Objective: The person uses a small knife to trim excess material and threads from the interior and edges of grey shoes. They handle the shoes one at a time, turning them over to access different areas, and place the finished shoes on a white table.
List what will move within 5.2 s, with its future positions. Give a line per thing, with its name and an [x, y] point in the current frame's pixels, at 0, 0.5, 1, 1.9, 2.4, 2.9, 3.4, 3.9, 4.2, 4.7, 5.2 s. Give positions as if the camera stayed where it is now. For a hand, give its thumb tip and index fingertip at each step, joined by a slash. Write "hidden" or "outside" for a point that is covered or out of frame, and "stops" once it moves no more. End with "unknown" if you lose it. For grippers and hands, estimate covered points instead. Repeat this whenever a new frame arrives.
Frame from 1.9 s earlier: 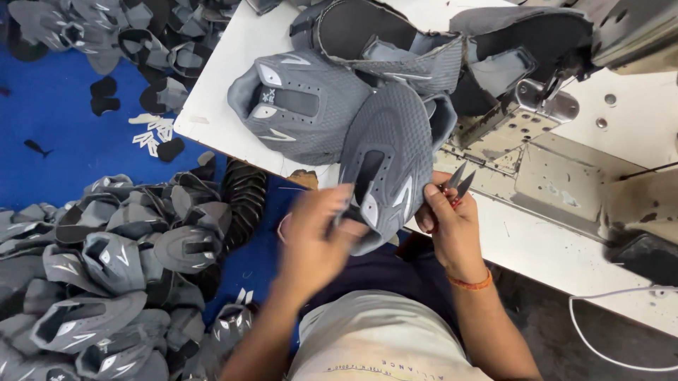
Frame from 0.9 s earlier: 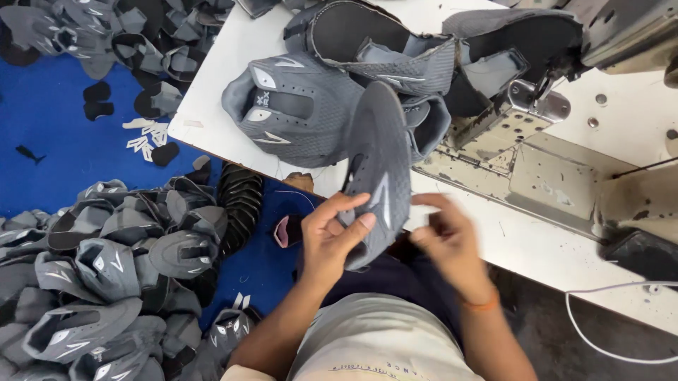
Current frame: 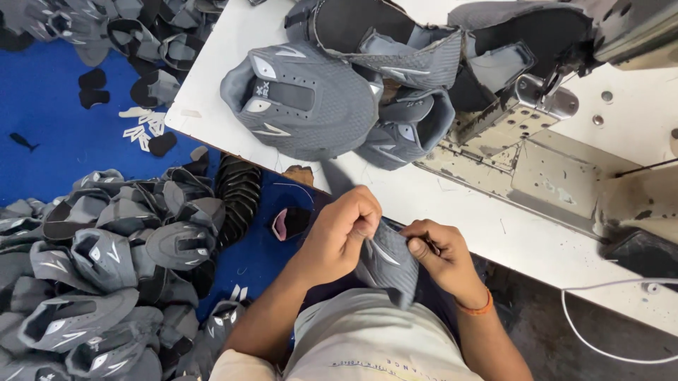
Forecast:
red-handled thread snips: [419, 230] [401, 223] [428, 222] [395, 229] [402, 219] [397, 230] [481, 200] [498, 218] [507, 245] [512, 220] [492, 227]
grey shoe upper: [379, 241] [372, 230] [373, 232] [364, 232] [360, 227] [357, 235] [416, 183] [429, 200] [428, 238] [408, 260] [382, 255]
left hand: [375, 217]/[367, 224] [372, 193]/[367, 197] [393, 231]/[392, 208] [378, 218]/[382, 218] [385, 218]/[386, 218] [267, 196]/[259, 187] [356, 200]/[360, 186] [365, 206]/[362, 204] [343, 194]/[338, 183] [411, 250]/[421, 229] [365, 241]/[377, 223]
right hand: [409, 238]/[405, 233] [396, 239]/[410, 219] [423, 230]/[433, 222] [391, 237]/[400, 228] [403, 225]/[404, 221] [382, 248]/[398, 224] [473, 205]/[457, 190] [489, 222]/[469, 207] [497, 252]/[492, 242] [495, 215]/[494, 227] [472, 220]/[471, 228]

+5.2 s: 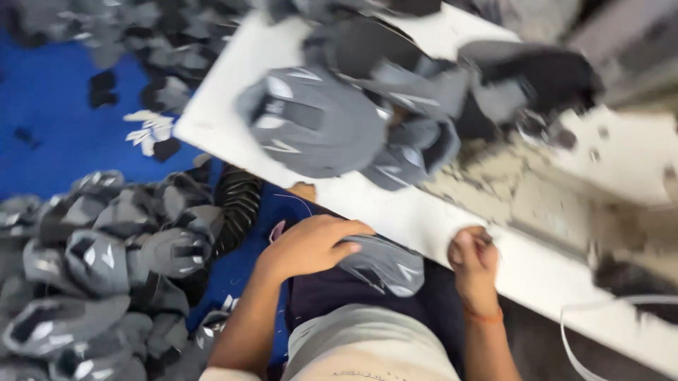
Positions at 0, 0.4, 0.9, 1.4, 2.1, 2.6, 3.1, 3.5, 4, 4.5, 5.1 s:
red-handled thread snips: [482, 239] [443, 232] [398, 245] [396, 236] [477, 219] [477, 207] [465, 218] [459, 218] [461, 220] [380, 205] [361, 200]
grey shoe upper: [376, 262] [358, 242] [362, 239] [363, 239] [399, 260] hidden hidden hidden hidden hidden hidden
grey shoe upper: [311, 122] [311, 122] [311, 122] [311, 122] [311, 122] [311, 122] [308, 114] [322, 181] stops
left hand: [359, 249]/[371, 231] [396, 251]/[402, 237] [378, 224]/[382, 221] [384, 213]/[378, 213] [375, 247]/[367, 233] outside [343, 144]/[329, 109] [352, 188]/[346, 176] [315, 175]/[324, 165] [337, 185]/[330, 186] [337, 189]/[333, 188]
right hand: [463, 232]/[462, 240] [426, 224]/[422, 240] [397, 258]/[408, 245] [396, 244]/[405, 239] [457, 227]/[460, 227] [460, 209]/[460, 207] [450, 217]/[449, 214] [444, 219]/[443, 216] [445, 221]/[444, 219] [383, 215]/[394, 201] [353, 212]/[367, 193]

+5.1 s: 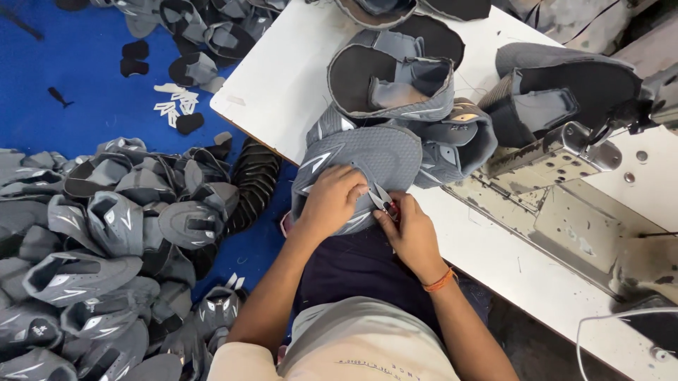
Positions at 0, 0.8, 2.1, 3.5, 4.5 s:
red-handled thread snips: [386, 203] [383, 194] [398, 192] [428, 221] [418, 219]
grey shoe upper: [357, 180] [362, 180] [354, 185] [396, 214] [403, 216]
left hand: [364, 189]/[360, 187] [352, 146]/[348, 144] [299, 141]/[292, 130] [394, 211]/[401, 193] [411, 200]/[409, 203]
right hand: [376, 214]/[393, 197] [379, 206]/[391, 194] [392, 203]/[401, 192] [420, 231]/[430, 223] [420, 231]/[430, 233]

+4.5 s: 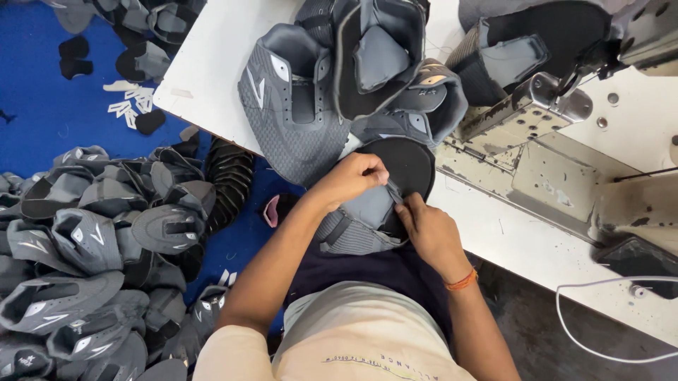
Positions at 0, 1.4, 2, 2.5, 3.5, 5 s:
red-handled thread snips: [396, 196] [385, 190] [395, 188] [398, 188] [384, 221] [388, 233]
grey shoe upper: [376, 197] [371, 197] [367, 201] [369, 199] [369, 214] [364, 211]
left hand: [387, 177]/[384, 181] [362, 191]/[357, 192] [351, 235]/[371, 230] [381, 231]/[377, 229] [358, 191]/[359, 192] [370, 225]/[374, 218]
right hand: [399, 208]/[410, 208] [385, 200]/[396, 198] [393, 195]/[398, 204] [395, 194]/[398, 200] [379, 234]/[388, 233] [386, 242]/[384, 237]

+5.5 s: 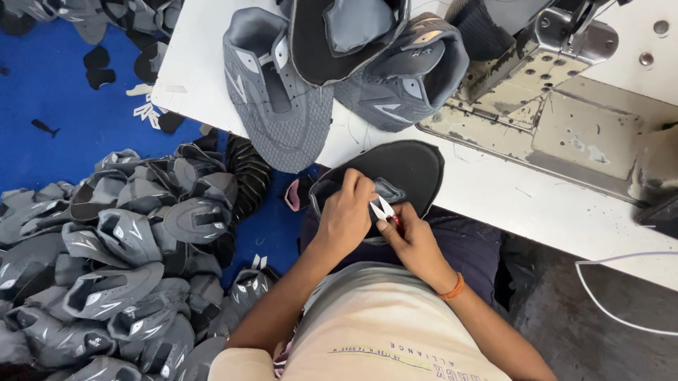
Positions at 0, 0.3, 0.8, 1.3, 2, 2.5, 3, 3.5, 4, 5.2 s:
red-handled thread snips: [387, 213] [386, 208] [405, 184] [396, 175] [396, 178] [411, 181] [479, 193] [434, 156] [418, 141] [426, 127]
grey shoe upper: [379, 190] [381, 190] [374, 192] [363, 182] [365, 185] [358, 188] [311, 138] [373, 163] stops
left hand: [372, 197]/[369, 193] [375, 203]/[373, 196] [342, 184]/[340, 181] [372, 241]/[365, 239] [394, 245]/[384, 224] [377, 229]/[369, 227] [363, 147]/[358, 147] [403, 122]/[404, 127] [399, 120]/[397, 125] [401, 126]/[399, 131]
right hand: [379, 224]/[388, 218] [382, 216]/[390, 215] [399, 188]/[401, 193] [389, 178]/[390, 183] [390, 181]/[391, 185] [411, 185]/[413, 185] [467, 195]/[471, 195] [428, 166]/[436, 155] [412, 151]/[438, 143] [422, 137]/[436, 143]

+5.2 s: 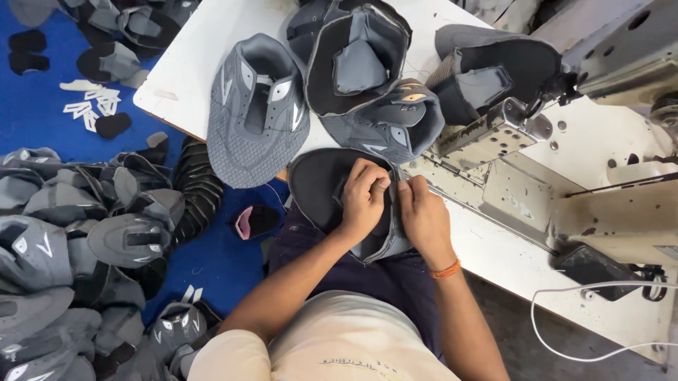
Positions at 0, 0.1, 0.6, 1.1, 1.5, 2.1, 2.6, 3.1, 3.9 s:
red-handled thread snips: [404, 177] [408, 176] [416, 186] [407, 205] [402, 204] [412, 206] [423, 204] [422, 205] [426, 201]
grey shoe upper: [352, 203] [352, 203] [353, 204] [354, 203] [354, 203] [352, 206] [344, 211] stops
left hand: [386, 173]/[384, 177] [382, 171]/[379, 176] [398, 187]/[395, 186] [392, 180]/[383, 184] [390, 183]/[383, 187] [370, 173]/[364, 178] [331, 228]/[338, 203] [353, 252]/[351, 240] [340, 260]/[349, 246]
right hand: [401, 185]/[411, 191] [407, 184]/[413, 192] [404, 190]/[416, 195] [403, 213]/[422, 210] [399, 211]/[418, 209] [402, 208]/[418, 209] [408, 198]/[420, 212] [408, 197]/[419, 211] [413, 194]/[425, 210]

